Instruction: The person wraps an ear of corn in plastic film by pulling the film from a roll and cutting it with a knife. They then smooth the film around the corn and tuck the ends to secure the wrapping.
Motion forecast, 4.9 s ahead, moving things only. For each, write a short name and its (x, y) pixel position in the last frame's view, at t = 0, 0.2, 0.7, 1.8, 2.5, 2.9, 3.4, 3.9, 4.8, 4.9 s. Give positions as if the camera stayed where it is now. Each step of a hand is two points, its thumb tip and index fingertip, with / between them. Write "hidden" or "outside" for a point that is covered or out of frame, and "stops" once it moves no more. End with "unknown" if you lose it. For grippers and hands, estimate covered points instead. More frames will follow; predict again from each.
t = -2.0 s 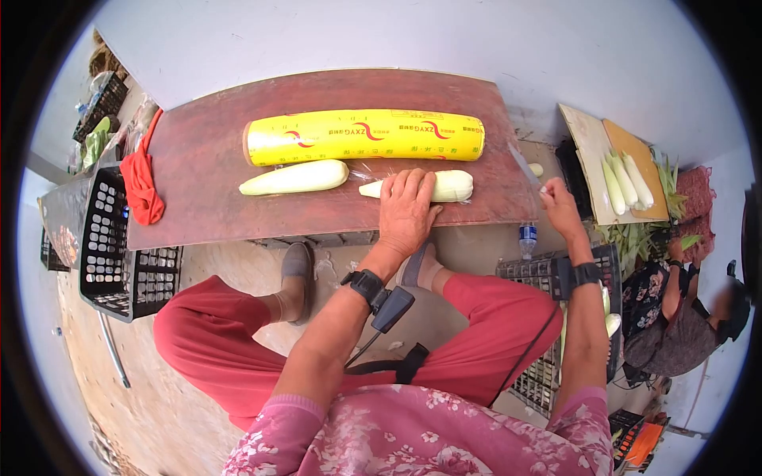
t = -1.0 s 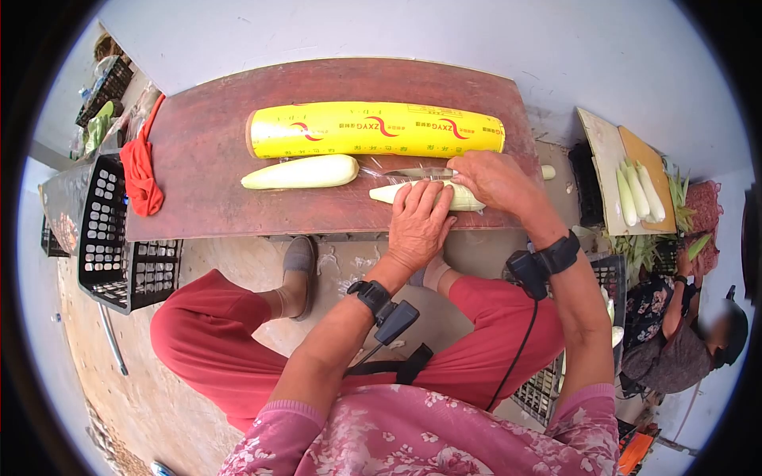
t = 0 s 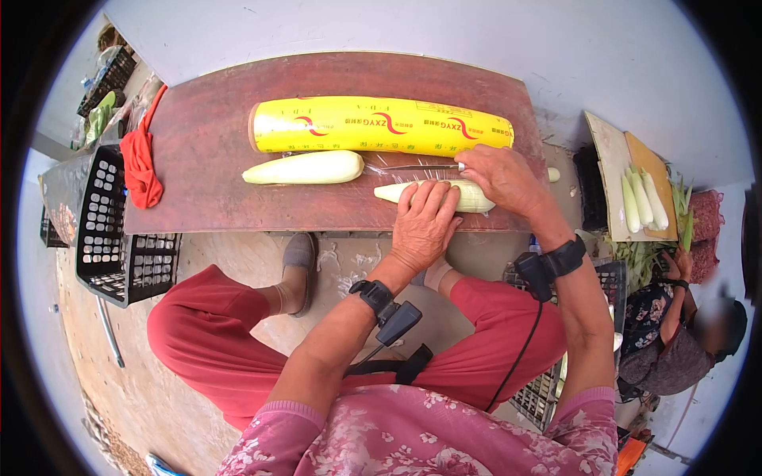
ear of corn in clear film: (437, 195) (437, 196) (437, 195) (448, 195) (449, 185) (447, 208) (441, 216) (432, 262) (421, 258) (417, 272)
knife with red handle: (450, 167) (451, 171) (449, 169) (529, 197) (527, 193) (531, 197) stops
left hand: (457, 223)/(456, 189) (457, 222)/(456, 189) (457, 222)/(456, 188) (455, 222)/(456, 189) (459, 208)/(460, 170) (455, 229)/(456, 191) (443, 237)/(449, 207) (421, 270)/(429, 248) (381, 271)/(386, 219) (365, 276)/(371, 222)
right hand: (467, 172)/(463, 160) (469, 175)/(464, 166) (467, 173)/(462, 165) (535, 206)/(533, 195) (530, 200)/(538, 191) (460, 236)/(462, 190) (460, 247)/(465, 204) (453, 279)/(464, 250) (539, 238)/(485, 221) (532, 278)/(492, 236)

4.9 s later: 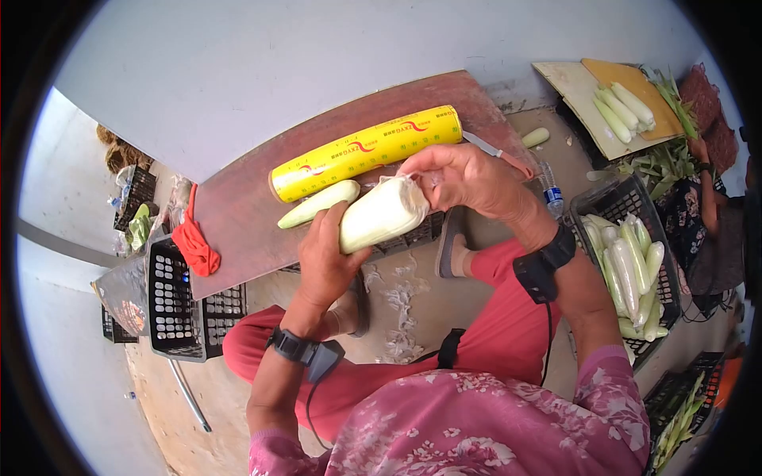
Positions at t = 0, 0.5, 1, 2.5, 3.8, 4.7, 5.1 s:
ear of corn in clear film: (377, 218) (323, 209) (316, 221) (307, 215) (314, 203) (330, 222) (317, 218)
left hand: (364, 247)/(345, 202) (315, 242)/(294, 196) (304, 234)/(297, 200) (320, 256)/(316, 223) (331, 244)/(306, 212) (338, 245)/(338, 237) (310, 230)/(329, 229)
right hand: (428, 178)/(403, 172) (412, 188)/(412, 189) (365, 226)/(349, 193) (341, 212)/(325, 200) (338, 186)/(337, 177) (353, 163)/(355, 160) (349, 179)/(352, 175)

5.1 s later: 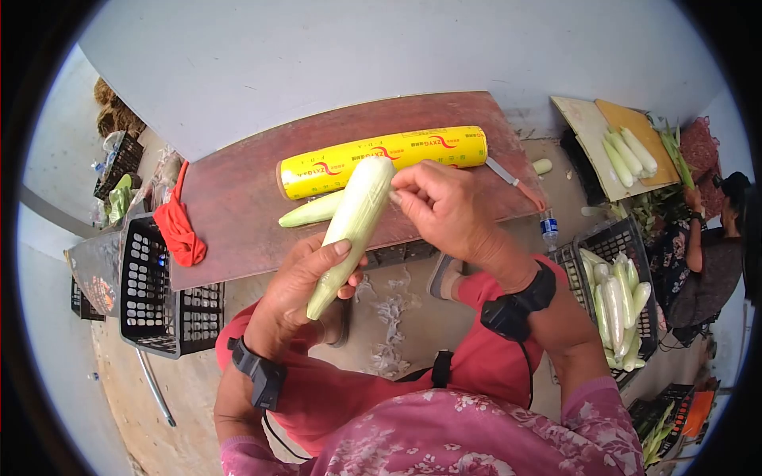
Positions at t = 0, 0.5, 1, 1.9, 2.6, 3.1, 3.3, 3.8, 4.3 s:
ear of corn in clear film: (354, 228) (361, 227) (365, 227) (365, 232) (376, 256) (364, 253) (373, 262) (361, 254) (360, 257)
left hand: (347, 242)/(360, 242) (369, 252)/(368, 241) (364, 252)/(369, 245) (337, 267)/(368, 256) (373, 288)/(384, 259) (349, 271)/(384, 261) (363, 278)/(392, 266) (356, 264)/(380, 255) (361, 264)/(380, 258)
right hand: (398, 192)/(402, 188) (402, 197)/(406, 195) (409, 183)/(417, 181) (415, 222)/(408, 132) (401, 195)/(393, 198) (378, 223)/(370, 171) (382, 205)/(374, 183) (407, 207)/(405, 201) (401, 220)/(409, 219)

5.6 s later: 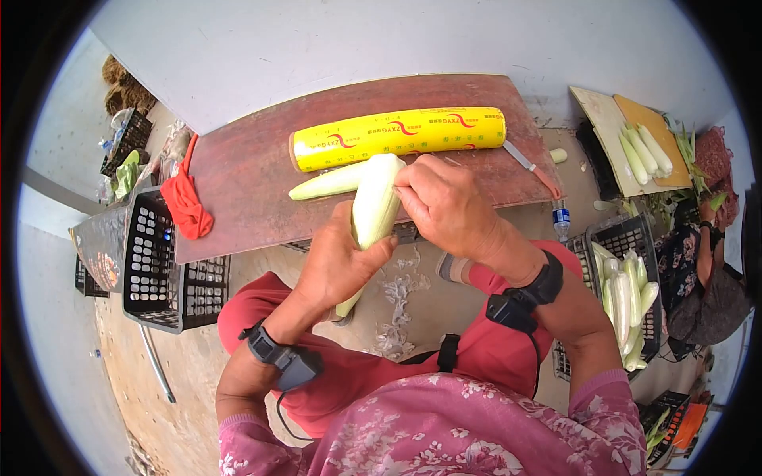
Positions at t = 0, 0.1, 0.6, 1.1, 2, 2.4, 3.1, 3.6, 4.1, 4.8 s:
ear of corn in clear film: (370, 218) (370, 219) (380, 218) (373, 217) (380, 216) (378, 215) (390, 226) (367, 215) (406, 242) (408, 266)
left hand: (392, 240)/(366, 209) (392, 242)/(364, 210) (396, 245)/(369, 213) (377, 243)/(352, 197) (369, 243)/(355, 196) (361, 242)/(360, 193) (386, 261)/(376, 199) (352, 226)/(383, 200) (371, 254)/(410, 240) (383, 285)/(408, 288)
right hand: (404, 188)/(408, 185) (404, 192)/(408, 187) (422, 162)/(427, 160) (407, 190)/(413, 186) (428, 164)/(432, 164) (411, 193)/(416, 191) (427, 173)/(430, 164) (426, 214)/(423, 125) (447, 182)/(446, 172) (433, 208)/(432, 207)

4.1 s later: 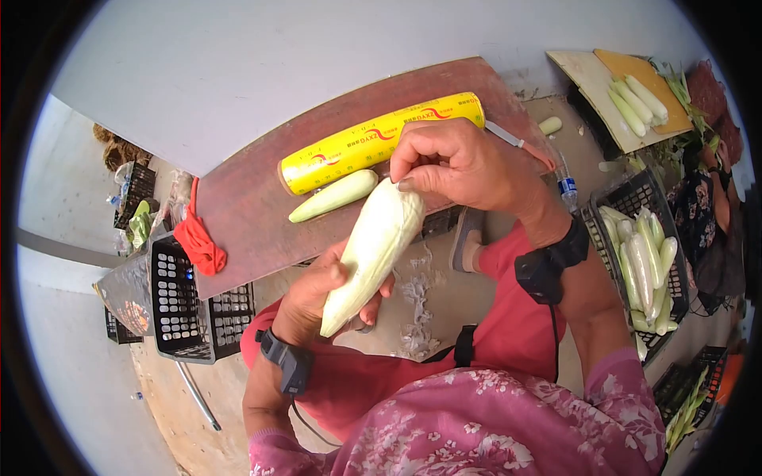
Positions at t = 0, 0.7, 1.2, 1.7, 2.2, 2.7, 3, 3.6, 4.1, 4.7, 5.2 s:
ear of corn in clear film: (376, 250) (386, 272) (321, 237) (342, 239) (370, 254) (380, 252) (393, 241) (397, 263) (364, 256) stops
left hand: (342, 267)/(390, 245) (359, 294)/(396, 291) (274, 246)/(366, 231) (302, 234)/(381, 226) (349, 247)/(405, 253) (357, 239)/(412, 247) (387, 240)/(404, 222) (384, 214)/(411, 225) (315, 194)/(376, 206) (330, 198)/(386, 215) (337, 199)/(377, 212)
right hand: (402, 185)/(401, 176) (401, 211)/(401, 211) (400, 215)/(397, 214) (373, 174)/(373, 145) (376, 185)/(382, 184) (380, 170)/(391, 175) (391, 162)/(401, 165) (367, 192)/(379, 191) (378, 216)/(378, 191) (371, 192)/(377, 193) (378, 197)/(379, 189)

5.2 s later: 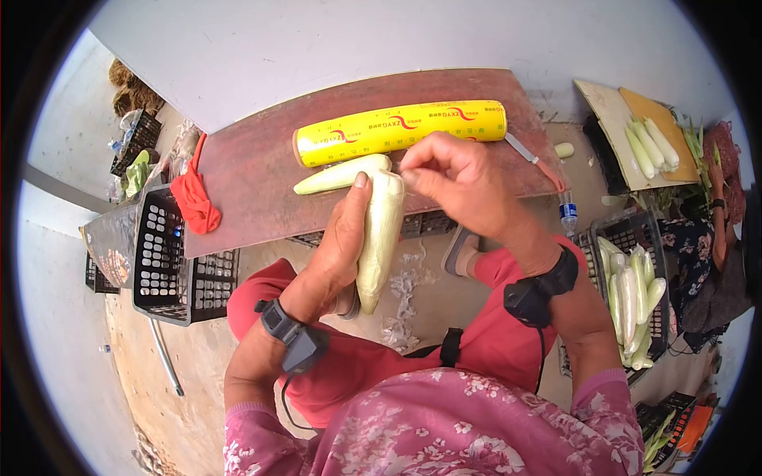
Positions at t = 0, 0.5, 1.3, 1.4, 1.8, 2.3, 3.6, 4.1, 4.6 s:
ear of corn in clear film: (380, 236) (370, 228) (391, 255) (388, 251) (386, 255) (403, 231) (426, 176) (454, 162) (454, 167)
left hand: (358, 174)/(392, 196) (372, 181)/(375, 176) (386, 196)/(408, 218) (380, 191)/(405, 215) (367, 183)/(415, 212) (375, 181)/(407, 193) (425, 247)/(429, 224) (404, 207)/(404, 200) (395, 212)/(407, 196)
right hand: (404, 178)/(406, 170) (406, 192)/(406, 189) (429, 156)/(432, 152) (421, 169)/(422, 162) (373, 208)/(366, 176) (415, 138)/(408, 158) (456, 94)/(441, 101) (500, 83)/(479, 90) (494, 84)/(474, 93)

